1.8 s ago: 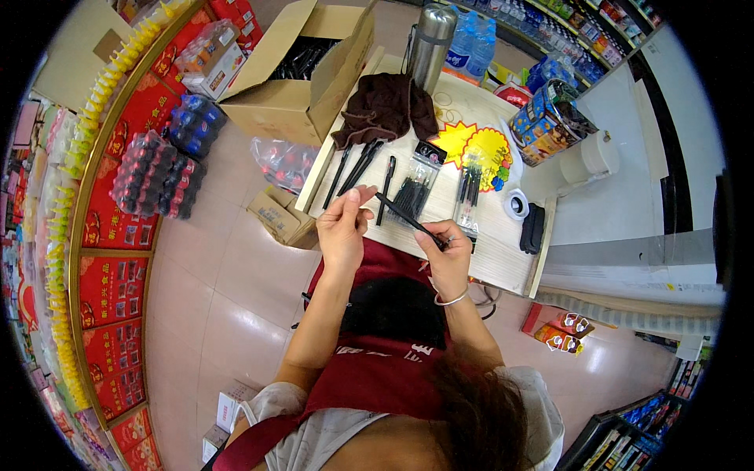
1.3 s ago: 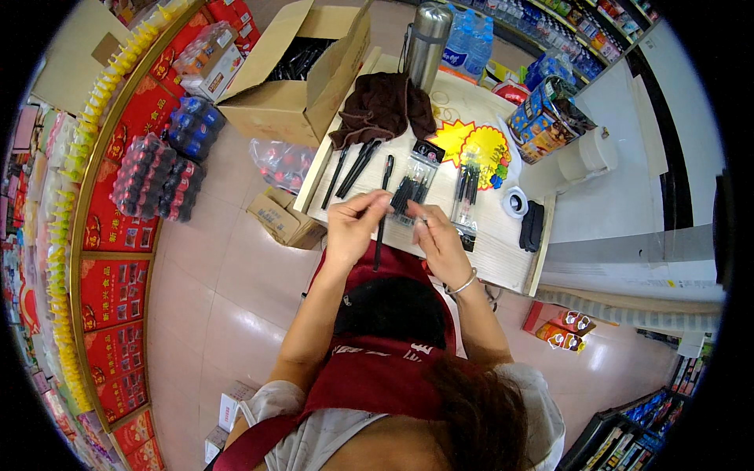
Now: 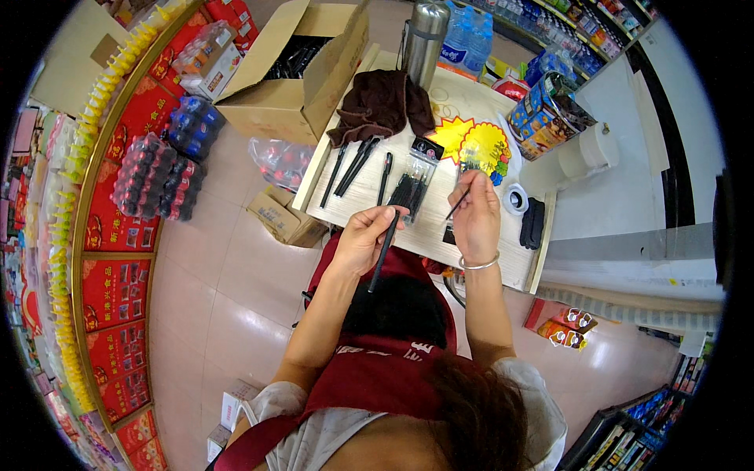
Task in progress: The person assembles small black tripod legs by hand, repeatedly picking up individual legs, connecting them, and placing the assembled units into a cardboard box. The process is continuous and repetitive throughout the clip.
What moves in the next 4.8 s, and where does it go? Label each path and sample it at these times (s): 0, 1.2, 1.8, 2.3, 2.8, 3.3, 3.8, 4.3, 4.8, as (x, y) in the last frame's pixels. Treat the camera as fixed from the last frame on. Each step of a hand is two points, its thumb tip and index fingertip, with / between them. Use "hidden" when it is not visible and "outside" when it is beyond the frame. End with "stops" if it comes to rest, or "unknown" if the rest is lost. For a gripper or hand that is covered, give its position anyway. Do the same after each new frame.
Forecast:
black gel pen: (384, 251) (396, 230) (397, 235) (401, 226) (400, 225) (398, 231) (392, 242) (393, 243) (391, 237)
thin pen refill: (458, 204) (403, 194) hidden hidden hidden hidden hidden hidden hidden
left hand: (390, 209)/(403, 210) (397, 206)/(403, 197) (355, 190)/(377, 185) (366, 196)/(383, 195) (367, 198)/(384, 197) (368, 201)/(385, 200) (351, 197)/(352, 179) (353, 199)/(351, 180) (372, 217)/(373, 200)
right hand: (481, 177)/(463, 181) (388, 244)/(395, 234) (398, 244)/(400, 235) (407, 235)/(409, 224) (398, 239)/(406, 232) (401, 233)/(401, 236) (402, 253)/(405, 252) (404, 255)/(407, 254) (398, 246)/(399, 248)

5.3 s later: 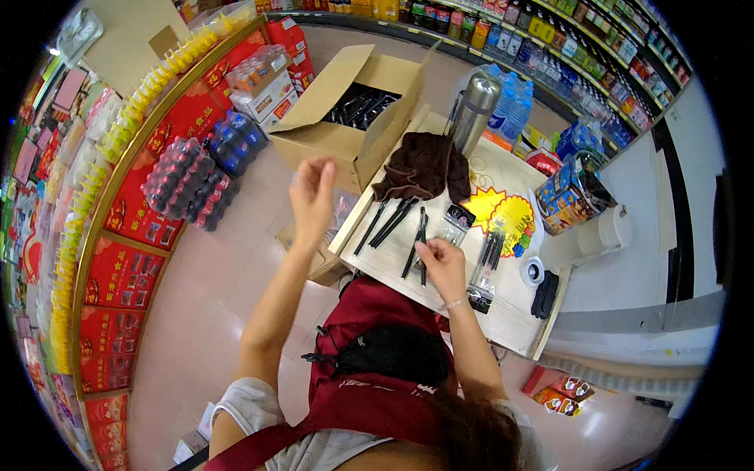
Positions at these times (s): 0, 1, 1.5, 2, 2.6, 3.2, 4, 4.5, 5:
black gel pen: (423, 254) (421, 238) stops
black gel pen: hidden hidden hidden hidden hidden (339, 99) (397, 265) (407, 261) (402, 242)
thin pen refill: hidden hidden (513, 219) (509, 223) (486, 259) (489, 262) hidden hidden hidden
left hand: (331, 167)/(334, 160) (343, 118)/(338, 119) (358, 126)/(346, 128) (363, 106)/(359, 104) (361, 124)/(356, 121) (339, 113)/(345, 102) (394, 231)/(408, 244) (404, 235)/(413, 242) (426, 251)/(430, 253)
right hand: (418, 247)/(422, 253) (493, 227)/(499, 229) (521, 203)/(523, 209) (507, 223)/(507, 218) (479, 261)/(478, 258) (489, 265)/(479, 267) (432, 268)/(428, 282) (423, 271)/(421, 281) (430, 272)/(426, 283)

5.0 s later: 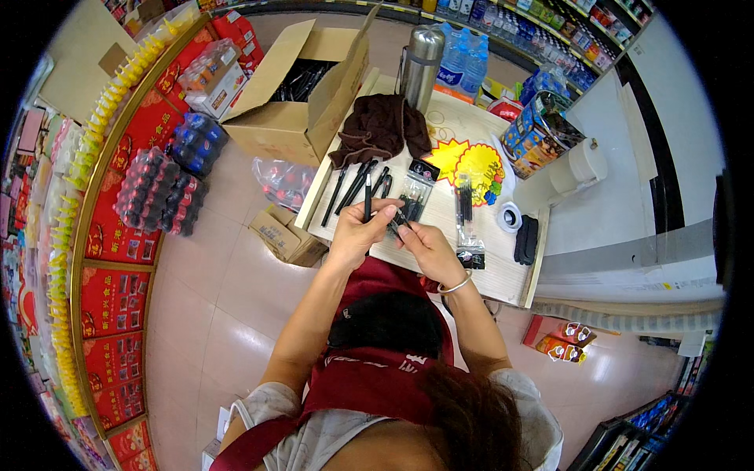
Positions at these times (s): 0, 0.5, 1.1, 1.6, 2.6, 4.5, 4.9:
black gel pen: (368, 204) (371, 196) (383, 185) (391, 206) (404, 248) (397, 244) (423, 254)
thin pen refill: hidden hidden (428, 215) (418, 233) (440, 264) (464, 232) (429, 234)
clear and black pen cap: (399, 219) (417, 219) (437, 219) stops
left hand: (393, 209)/(398, 211) (402, 204)/(399, 210) (406, 183)/(401, 196) (411, 206)/(406, 217) (386, 219)/(395, 221) (407, 257)/(398, 253) (379, 229)/(385, 231)
right hand: (402, 231)/(400, 243) (408, 229)/(418, 233) (438, 218)/(454, 212) (421, 242)/(417, 249) (417, 269)/(412, 274) (435, 236)/(424, 240) (423, 235)/(423, 241)

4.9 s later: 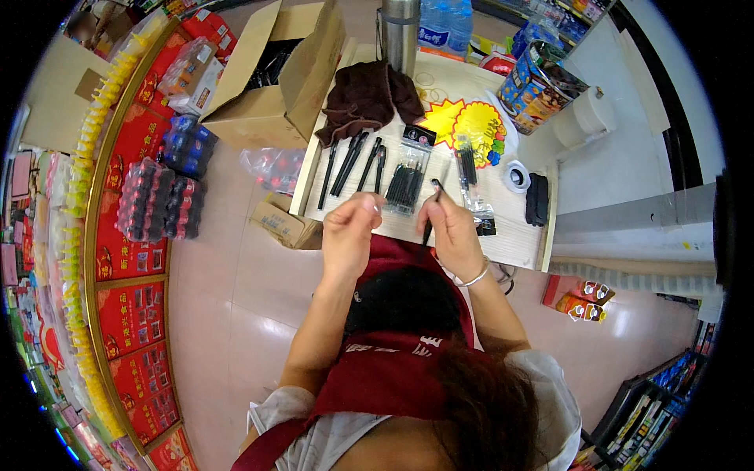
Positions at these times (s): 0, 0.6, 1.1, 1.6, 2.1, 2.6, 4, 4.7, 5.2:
black gel pen: (428, 227) (400, 226) (408, 225) (412, 222) (423, 232) (458, 222) (433, 153) (442, 171) (442, 171)
thin pen refill: (432, 205) (386, 212) hidden hidden hidden hidden hidden hidden hidden
left hand: (377, 206)/(384, 207) (353, 188)/(371, 188) (370, 196)/(382, 204) (384, 204)/(391, 201) (412, 216)/(418, 215) (423, 189)/(425, 176) (273, 110)/(276, 105) (273, 73)/(267, 74) (195, 10)/(199, 8)
right hand: (425, 207)/(427, 214) (404, 235)/(411, 235) (401, 226)/(412, 216) (405, 223)/(408, 213) (421, 241)/(420, 241) (453, 227)/(460, 227) (444, 164)/(450, 164) (475, 153)/(480, 153) (496, 109)/(494, 108)

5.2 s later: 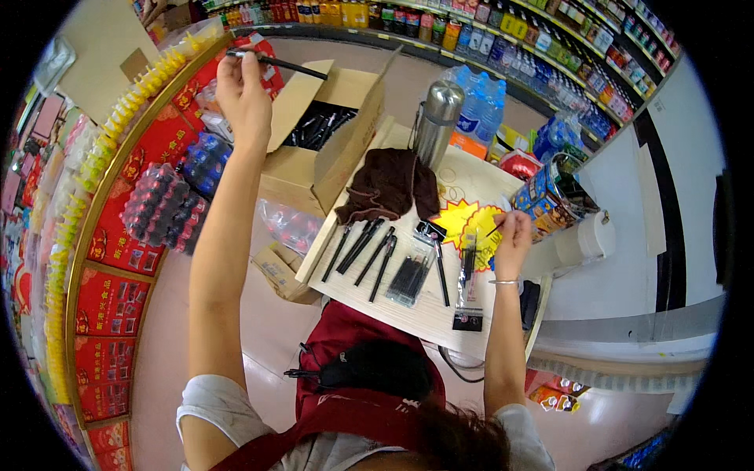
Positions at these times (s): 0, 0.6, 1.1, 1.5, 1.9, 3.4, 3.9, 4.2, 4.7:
black gel pen: (279, 64) (403, 276) (437, 287) (428, 303) (426, 309) (417, 304) (409, 296) (419, 304) (428, 338)
thin pen refill: (495, 228) hidden hidden hidden hidden (484, 292) (459, 293) (451, 296) (440, 298)
left hand: (254, 56)/(258, 54) (374, 240)/(388, 239) (377, 268)/(383, 268) (416, 268)/(426, 272) (416, 270)/(428, 275) (420, 284)/(425, 279) (421, 297)/(425, 290) (426, 306)/(431, 296) (406, 280)/(414, 279)
right hand: (507, 217)/(505, 216) (409, 297)/(408, 293) (435, 301)/(435, 299) (432, 309)/(423, 308) (438, 308)/(422, 309) (510, 285)/(479, 279) (501, 284)/(474, 289) (450, 289)/(449, 295) (421, 299)/(420, 306)

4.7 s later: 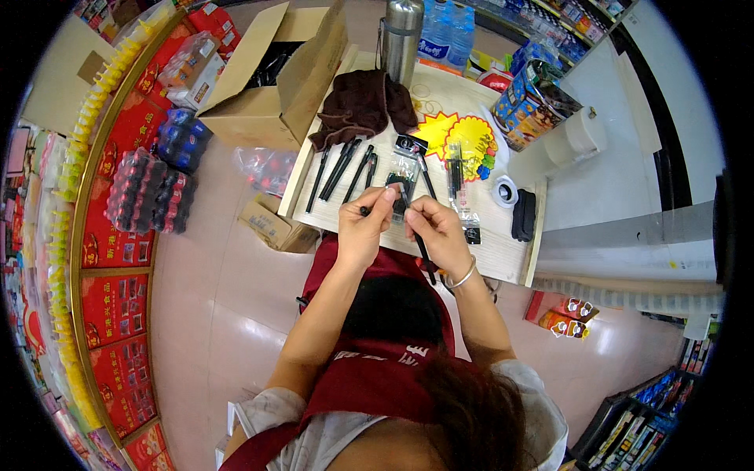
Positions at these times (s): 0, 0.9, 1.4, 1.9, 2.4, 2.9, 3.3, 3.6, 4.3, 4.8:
black gel pen: (424, 253) (437, 268) (443, 241) (430, 218) (424, 212) (413, 215) (411, 213) (408, 215) (401, 228) (387, 234)
thin pen refill: (430, 206) (413, 214) hidden hidden hidden hidden hidden hidden hidden hidden
left hand: (391, 193)/(399, 192) (407, 192)/(402, 203) (398, 174)/(407, 178) (401, 184)/(417, 186) (401, 191)/(412, 189) (395, 191)/(406, 190) (391, 188)/(403, 190) (396, 192)/(408, 192) (356, 174)/(391, 166) (381, 194)/(404, 200)
right hand: (410, 212)/(411, 219) (417, 222)/(421, 231) (429, 211)/(427, 213) (419, 215)/(420, 211) (420, 208)/(425, 206) (411, 213)/(413, 213) (412, 212)/(410, 215) (412, 214)/(407, 222) (412, 243)/(413, 231) (394, 239)/(391, 232)

